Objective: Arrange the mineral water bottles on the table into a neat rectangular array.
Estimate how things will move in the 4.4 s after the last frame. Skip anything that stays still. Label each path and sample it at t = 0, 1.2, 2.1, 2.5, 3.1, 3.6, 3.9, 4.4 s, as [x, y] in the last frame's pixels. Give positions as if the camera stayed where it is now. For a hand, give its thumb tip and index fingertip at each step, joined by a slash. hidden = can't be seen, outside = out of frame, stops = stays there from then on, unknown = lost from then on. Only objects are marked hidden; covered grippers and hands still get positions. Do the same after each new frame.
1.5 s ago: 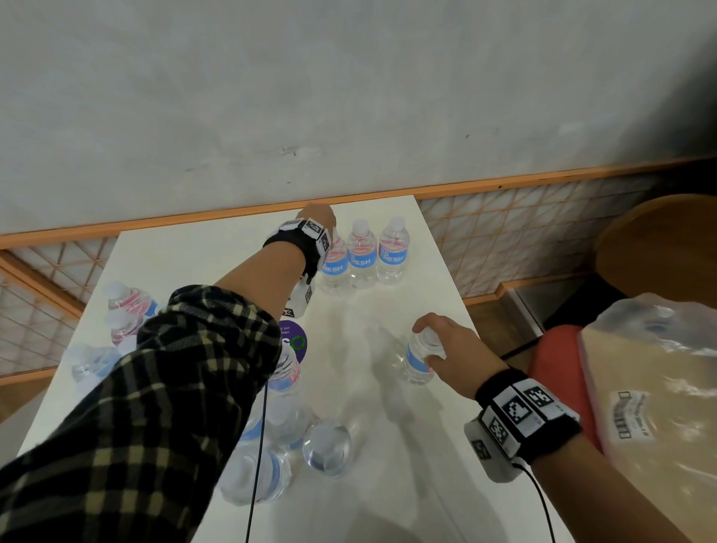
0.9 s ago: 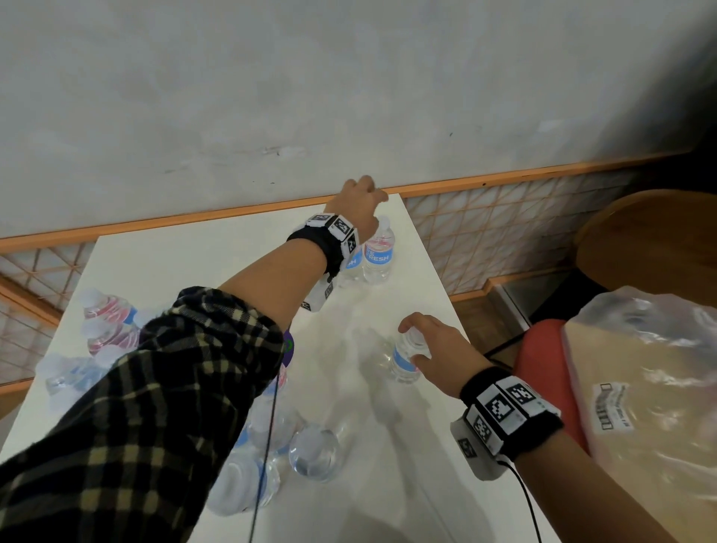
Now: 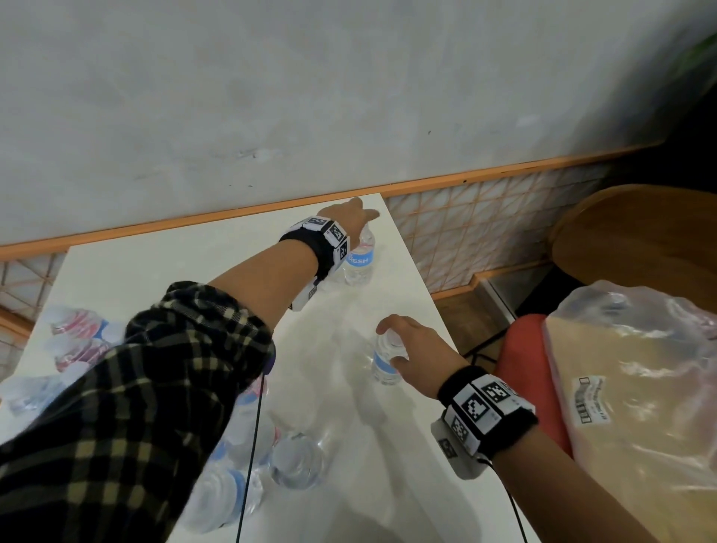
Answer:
small clear water bottle with blue and red label: [389, 357] [282, 421] [237, 304] [241, 295] [247, 282] [243, 281] [239, 295] [239, 295]
small clear water bottle with blue and red label: [297, 459] [296, 466] [366, 355] [366, 355] [365, 355] [367, 355] [365, 353] [368, 349]
small clear water bottle with blue and red label: hidden hidden hidden [202, 339] [202, 339] [202, 339] [202, 339] [226, 337]
left hand: [352, 236]/[374, 213] [298, 326]/[275, 334] [268, 255]/[245, 259] unknown
right hand: [398, 356]/[378, 330] [275, 481]/[275, 440] [358, 346]/[356, 324] [357, 347]/[356, 325] [356, 347]/[355, 322] [357, 346]/[355, 323] [355, 348]/[355, 324] [363, 346]/[365, 319]

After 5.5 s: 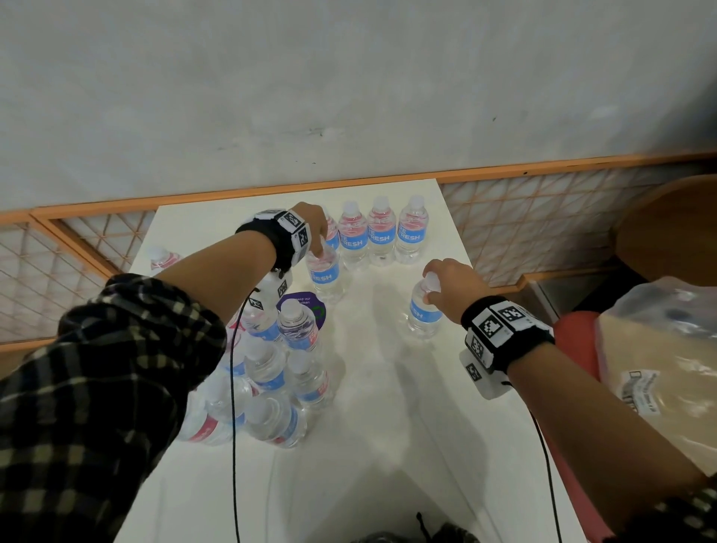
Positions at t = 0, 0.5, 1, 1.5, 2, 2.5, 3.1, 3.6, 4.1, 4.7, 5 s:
small clear water bottle with blue and red label: [425, 307] [426, 305] [425, 306] [424, 306] [425, 305] [421, 296] [418, 278] [412, 276] [388, 261] [385, 256] [385, 256]
small clear water bottle with blue and red label: [298, 327] [298, 327] [298, 327] [298, 327] [320, 320] [357, 274] [356, 267] [356, 266] [358, 260] [354, 256] [354, 256]
left hand: [323, 253]/[318, 236] [330, 247]/[320, 232] [322, 245]/[324, 233] [316, 293]/[298, 281] [325, 300]/[323, 290] [359, 253]/[368, 242] [353, 250]/[356, 236] [354, 250]/[348, 246] [354, 242]/[349, 241] [316, 219]/[320, 199] [316, 263]/[300, 235]
right hand: [426, 296]/[427, 274] [425, 296]/[427, 272] [426, 296]/[427, 273] [424, 297]/[426, 274] [425, 297]/[426, 273] [427, 285]/[420, 261] [429, 273]/[419, 240] [405, 300]/[421, 286] [384, 281]/[403, 269] [385, 290]/[401, 275] [389, 283]/[400, 274]

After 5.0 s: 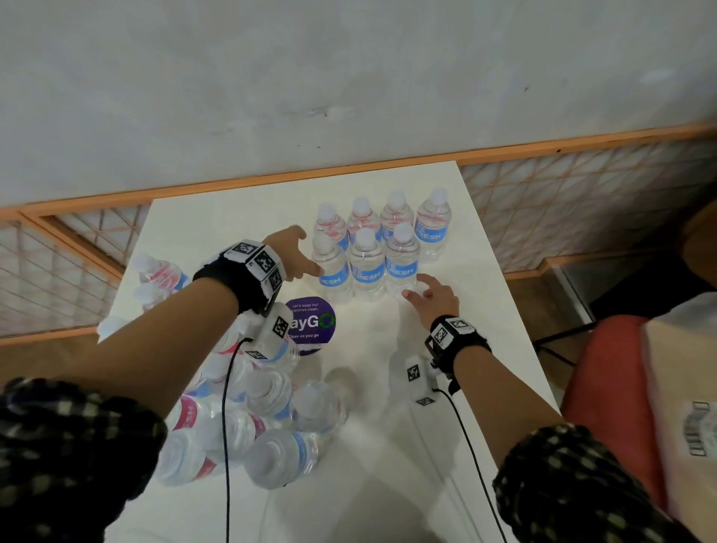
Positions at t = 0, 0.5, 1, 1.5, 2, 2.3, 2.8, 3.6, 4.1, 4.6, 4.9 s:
left hand: [324, 272]/[305, 239] [347, 254]/[317, 217] [370, 254]/[364, 231] [335, 252]/[329, 205] [327, 269]/[317, 254] [329, 265]/[317, 245] [337, 261]/[321, 249] [333, 259]/[319, 237] [330, 260]/[311, 232] [304, 340]/[297, 303] [282, 400]/[293, 348]
right hand: [405, 289]/[417, 277] [401, 286]/[418, 271] [402, 291]/[417, 271] [404, 293]/[416, 275] [404, 286]/[415, 277] [403, 285]/[414, 277] [390, 286]/[416, 265] [394, 283]/[419, 263] [394, 291]/[428, 266] [394, 378]/[398, 355] [359, 417]/[363, 377]

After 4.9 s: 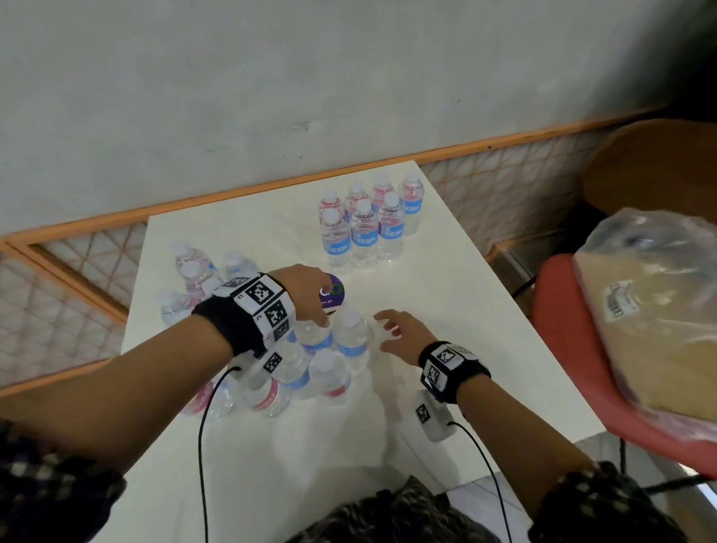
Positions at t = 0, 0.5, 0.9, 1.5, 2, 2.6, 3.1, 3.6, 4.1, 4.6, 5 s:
small clear water bottle with blue and red label: [351, 337] [359, 334] [404, 321] [453, 273] [443, 263] [426, 233] [424, 229] [420, 222] [417, 216] stops
small clear water bottle with blue and red label: [314, 334] [325, 329] [369, 313] [412, 279] [405, 268] [366, 265] [364, 266] [364, 265] [347, 261] [332, 259] [345, 261]
left hand: [331, 318]/[328, 286] [331, 319]/[332, 308] [376, 295]/[374, 283] [423, 259]/[418, 248] [422, 272]/[395, 248] [383, 263]/[351, 246] [382, 266]/[352, 248] [382, 265]/[351, 247] [369, 258]/[329, 250] [355, 256]/[310, 255] [366, 259]/[308, 236]
right hand: [381, 347]/[378, 318] [352, 356]/[361, 315] [395, 339]/[407, 303] [445, 293]/[457, 264] [437, 288]/[443, 273] [427, 262]/[438, 249] [416, 255]/[428, 241] [420, 249]/[429, 238] stops

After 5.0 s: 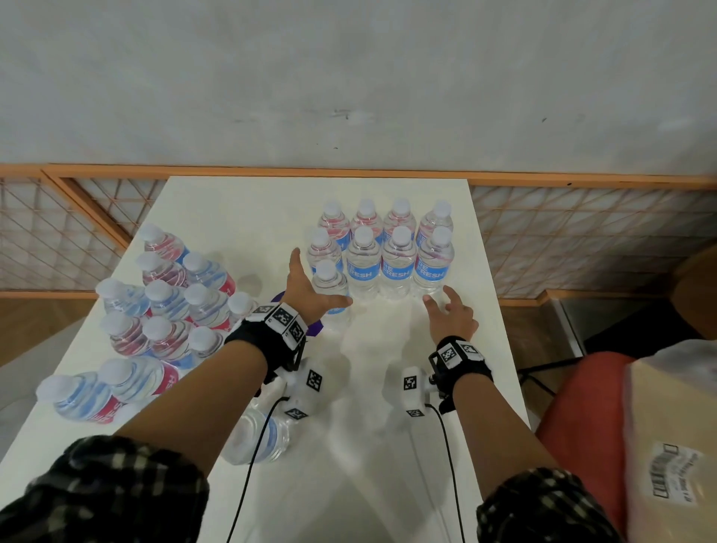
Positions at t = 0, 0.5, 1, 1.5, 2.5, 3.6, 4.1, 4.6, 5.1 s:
small clear water bottle with blue and red label: [255, 434] [255, 434] [255, 434] [255, 434] [339, 415] [391, 327] [388, 322] stops
left hand: [350, 300]/[295, 252] [348, 305]/[308, 251] [346, 292]/[324, 273] [298, 336]/[293, 302] [262, 340]/[265, 303] [327, 284]/[324, 258] [343, 284]/[304, 226] [345, 283]/[343, 265] [336, 307]/[326, 290]
right hand: [429, 294]/[446, 288] [427, 302]/[444, 289] [420, 318]/[433, 302] [315, 427]/[319, 389] [318, 421]/[355, 391] [373, 352]/[398, 334] [366, 346]/[395, 331] stops

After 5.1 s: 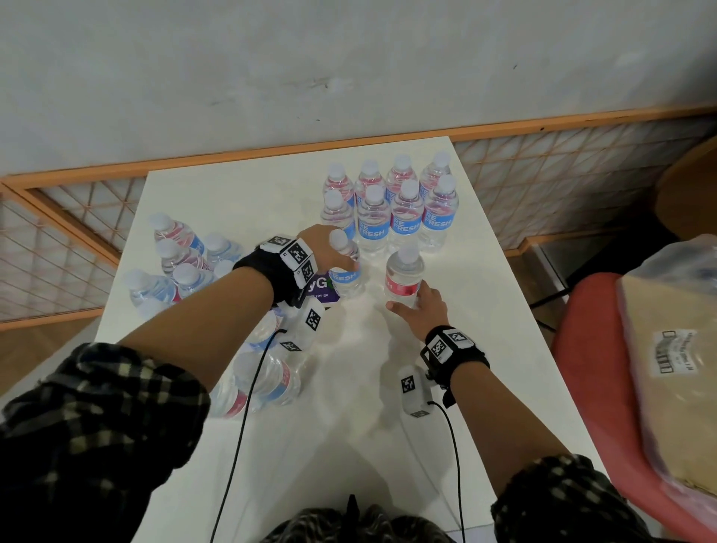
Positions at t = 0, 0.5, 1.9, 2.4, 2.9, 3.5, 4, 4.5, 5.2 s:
small clear water bottle with blue and red label: [403, 277] [392, 262] [375, 253] stops
left hand: [360, 264]/[345, 252] [353, 263]/[340, 253] [346, 267]/[336, 238] [344, 259]/[333, 234] [344, 258]/[329, 255] [345, 248]/[335, 241] [344, 243]/[338, 254] [328, 279]/[321, 257] [221, 404]/[238, 359]
right hand: [386, 303]/[409, 285] [374, 288]/[406, 267] [373, 282]/[392, 264] [373, 280]/[391, 264] [372, 278]/[390, 264] [372, 275]/[391, 261] [374, 275]/[393, 261] [382, 297]/[395, 282] [269, 352]/[278, 337]

